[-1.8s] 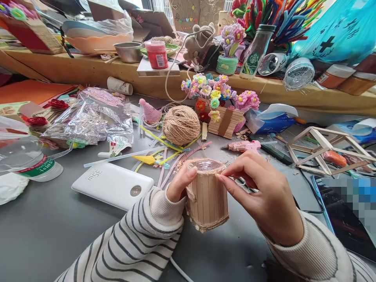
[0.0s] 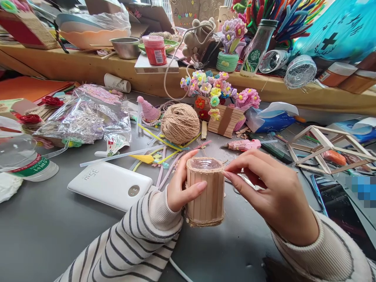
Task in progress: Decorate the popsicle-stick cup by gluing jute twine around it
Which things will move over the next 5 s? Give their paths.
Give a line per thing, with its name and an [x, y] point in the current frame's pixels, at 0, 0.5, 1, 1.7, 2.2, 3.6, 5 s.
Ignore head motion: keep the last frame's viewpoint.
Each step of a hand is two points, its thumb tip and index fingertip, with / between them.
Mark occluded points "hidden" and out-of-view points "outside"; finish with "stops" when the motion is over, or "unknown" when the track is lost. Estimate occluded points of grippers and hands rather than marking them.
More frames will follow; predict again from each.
popsicle-stick cup: [205, 193] [206, 193] [205, 192] [204, 194] [204, 195] [203, 195] [205, 202]
jute twine strand: [221, 172] [222, 171] [220, 171] [218, 175] [217, 177] [220, 178] [222, 189]
left hand: [207, 183]/[197, 152] [207, 183]/[198, 152] [208, 183]/[201, 154] [210, 184]/[195, 149] [207, 180]/[196, 149] [206, 180]/[194, 150] [194, 198]/[199, 150]
right hand: [229, 171]/[227, 175] [229, 172]/[226, 175] [229, 171]/[226, 175] [226, 176]/[224, 181] [227, 178]/[224, 183] [232, 179]/[232, 184] [238, 187]/[233, 193]

